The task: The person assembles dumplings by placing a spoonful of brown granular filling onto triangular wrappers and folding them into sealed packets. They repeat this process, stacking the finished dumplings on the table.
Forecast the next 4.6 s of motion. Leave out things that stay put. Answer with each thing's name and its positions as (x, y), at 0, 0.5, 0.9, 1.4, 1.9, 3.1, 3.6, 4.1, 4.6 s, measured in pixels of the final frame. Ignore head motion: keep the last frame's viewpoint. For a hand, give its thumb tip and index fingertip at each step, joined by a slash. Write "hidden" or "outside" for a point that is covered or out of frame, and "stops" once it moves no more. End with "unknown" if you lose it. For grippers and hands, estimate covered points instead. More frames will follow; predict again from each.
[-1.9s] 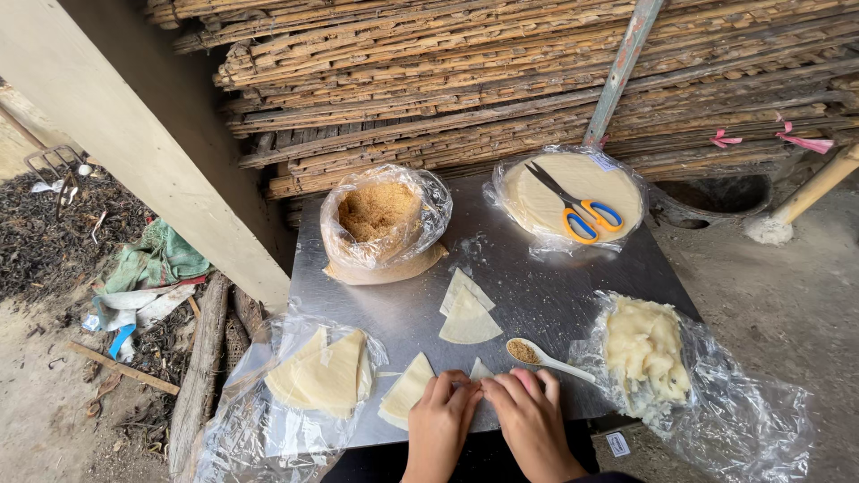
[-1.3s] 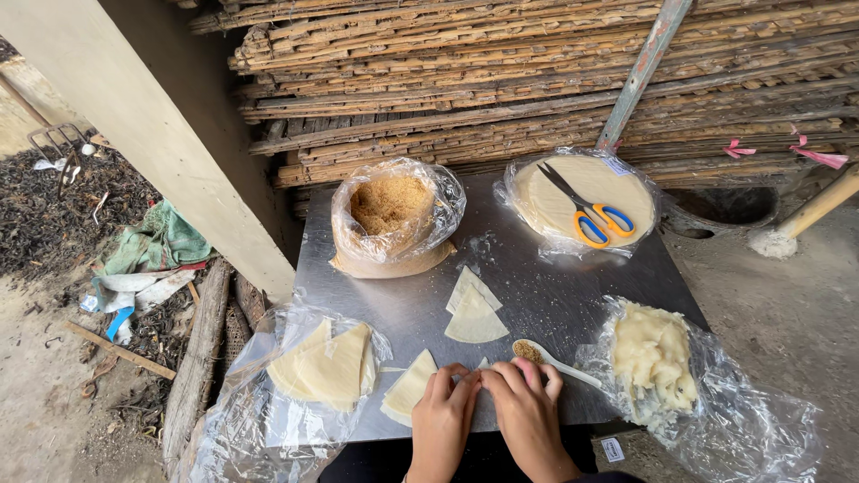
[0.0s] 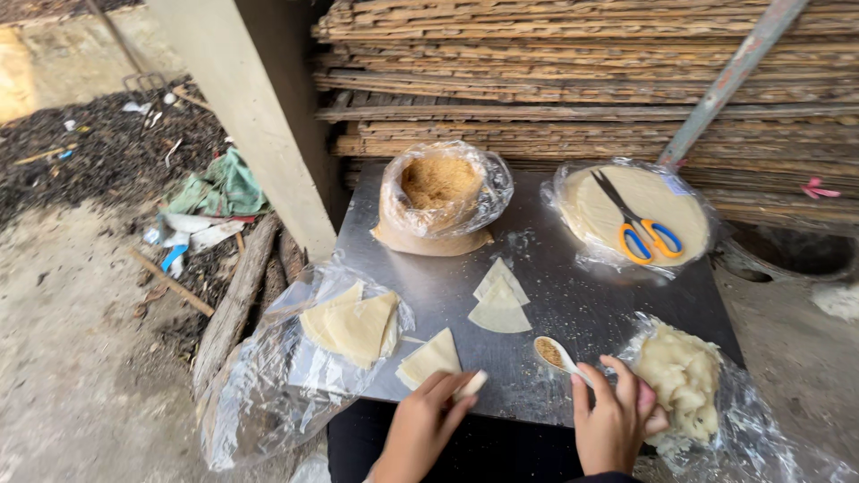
white soup spoon: (564, 361) (554, 361) (561, 359) (575, 367) (559, 379) (575, 364) stops
triangular wrapper: (499, 310) (499, 310) (499, 310) (511, 307) (518, 390) (522, 389) (522, 391) (525, 390) (518, 386)
left hand: (469, 404)/(468, 378) outside (395, 465)/(405, 453) (497, 318)/(505, 312) (516, 425)/(518, 401) (514, 419)/(521, 405) (517, 418)/(522, 396) (516, 421)/(521, 406) (518, 423)/(520, 405)
right hand: (575, 379)/(583, 371) (566, 373)/(576, 370) (571, 376)/(583, 361) (591, 381)/(594, 366) (581, 393)/(580, 378) (579, 389)/(594, 366) (549, 424)/(560, 406) (548, 435)/(555, 423) (534, 437)/(540, 399)

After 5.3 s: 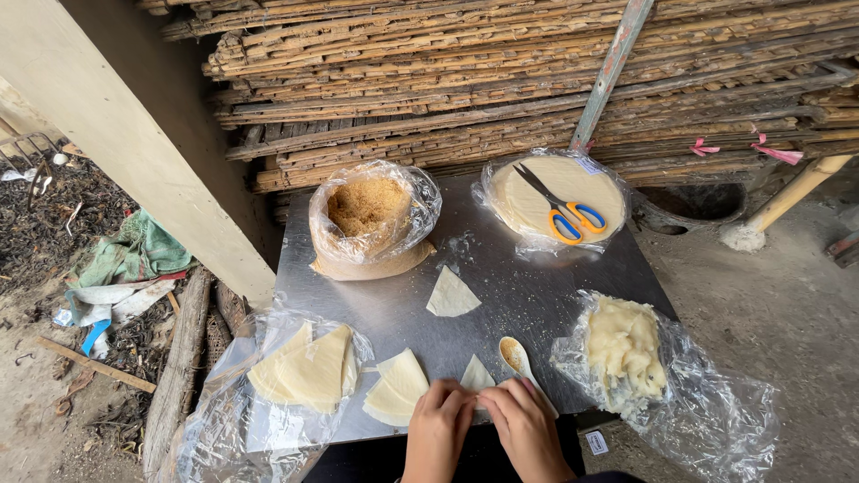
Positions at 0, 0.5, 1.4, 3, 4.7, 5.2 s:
white soup spoon: (522, 368) (522, 368) (522, 368) (522, 368) hidden (380, 202)
left hand: (472, 404)/(470, 398) (475, 406)/(475, 396) (470, 394)/(468, 381) (471, 396)/(472, 374) unknown
right hand: (488, 404)/(485, 394) (485, 410)/(485, 392) (485, 398)/(478, 380) (488, 390)/(481, 368) (379, 201)/(370, 190) (394, 210)/(388, 199)

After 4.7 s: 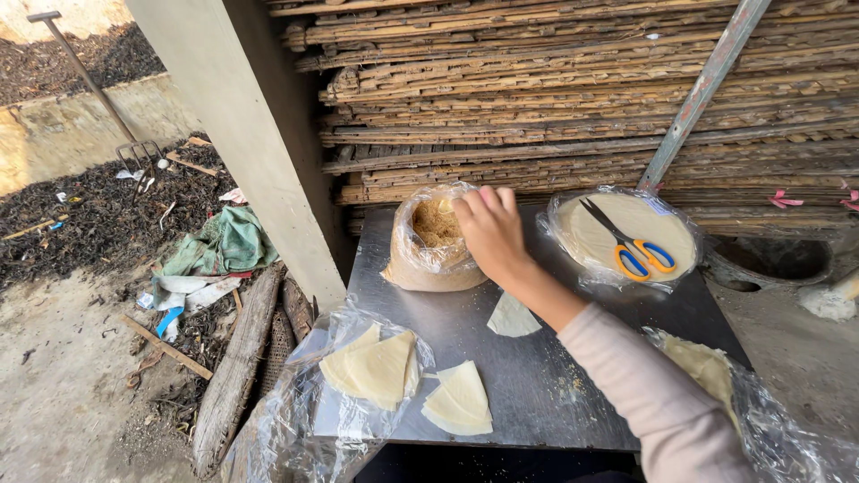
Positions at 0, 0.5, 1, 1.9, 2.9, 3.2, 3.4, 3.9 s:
white soup spoon: hidden (467, 213) (601, 359) (618, 397) (593, 406) (579, 413) (562, 418) (573, 418)
triangular wrapper: (511, 317) (511, 317) (515, 313) (524, 315) (545, 395) (540, 406) (525, 402) (545, 417)
triangular wrapper: hidden hidden (471, 352) (507, 331) stops
right hand: (463, 213)/(457, 202) (477, 221)/(473, 212) (637, 383)/(639, 363) (655, 423)/(654, 407) (633, 428)/(630, 416) (617, 433)/(611, 422) (600, 440)/(594, 427) (611, 439)/(605, 430)

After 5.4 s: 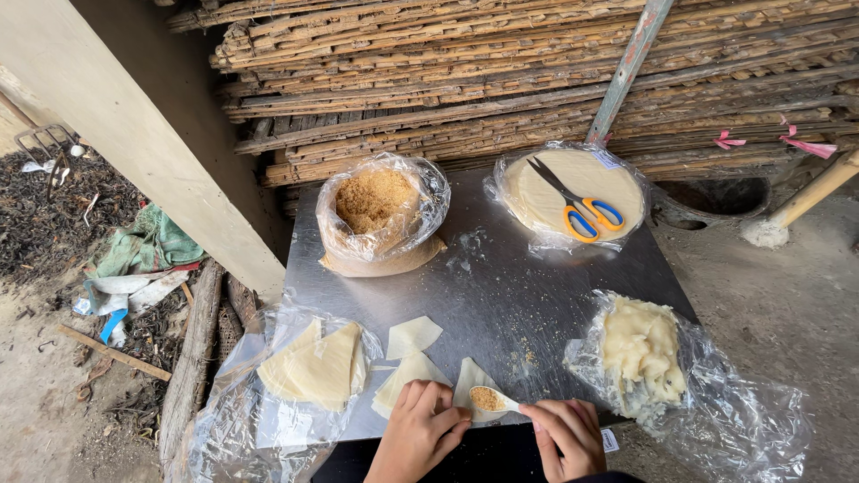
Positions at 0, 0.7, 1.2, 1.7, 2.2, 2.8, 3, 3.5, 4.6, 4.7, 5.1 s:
white soup spoon: (499, 401) (500, 403) (510, 401) (540, 379) stops
left hand: (466, 428)/(462, 418) (462, 430)/(466, 417) (475, 434)/(478, 408) (475, 436)/(476, 413) (473, 435)/(473, 419) (470, 399)/(468, 390) (470, 410)/(468, 396) (466, 398)/(462, 389) (463, 400)/(460, 388) (462, 399)/(459, 386) (463, 394)/(460, 377)
right hand: (542, 419)/(531, 405) (543, 424)/(532, 412) (547, 419)/(540, 406) (546, 410)/(555, 389) (492, 433)/(490, 406) (478, 390)/(480, 384) (478, 403)/(477, 391) (473, 403)/(473, 385) (473, 405)/(474, 382) (476, 402)/(473, 381) (477, 393)/(475, 377)

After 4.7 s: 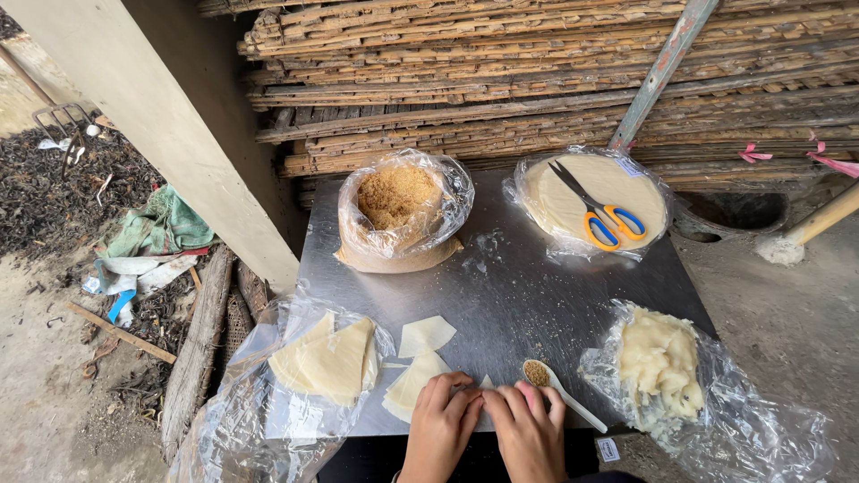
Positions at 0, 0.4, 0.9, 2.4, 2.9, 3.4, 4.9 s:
triangular wrapper: (427, 334) (427, 334) (427, 334) (427, 334) (427, 334) (427, 334) (437, 358)
triangular wrapper: hidden hidden hidden (419, 389) (419, 389) (419, 389) (483, 305)
right hand: (491, 407)/(489, 386) (493, 398)/(491, 382) (490, 392)/(493, 369) (562, 415)/(569, 392) (568, 400)/(573, 381) (575, 396)/(584, 379) (498, 299)/(499, 289)

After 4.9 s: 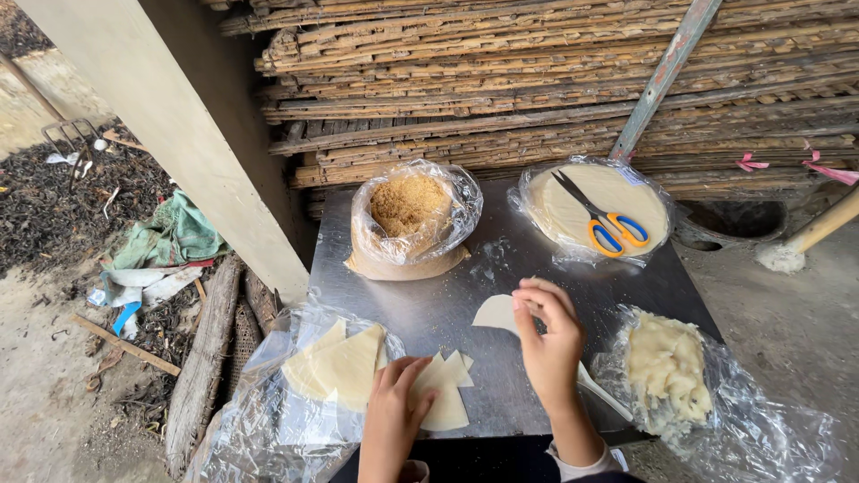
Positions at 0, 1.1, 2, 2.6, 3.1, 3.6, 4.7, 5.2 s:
triangular wrapper: (450, 368) (421, 382) (418, 370) (443, 371) (478, 383) (487, 359) (500, 350) (503, 350)
triangular wrapper: (497, 314) (490, 328) (472, 313) (484, 317) stops
left hand: (434, 397)/(429, 359) (417, 369)/(418, 386) (428, 370)/(426, 374) (446, 376)/(448, 378) (452, 386)/(447, 355) (437, 379)/(433, 350) (419, 385)/(418, 358) (414, 421)/(417, 396)
right hand: (512, 308)/(513, 298) (512, 339)/(514, 335) (490, 322)/(492, 316) (464, 403)/(462, 365) (481, 380)/(481, 383) (496, 355)/(500, 353) (503, 374)/(506, 362) (504, 377)/(507, 372)

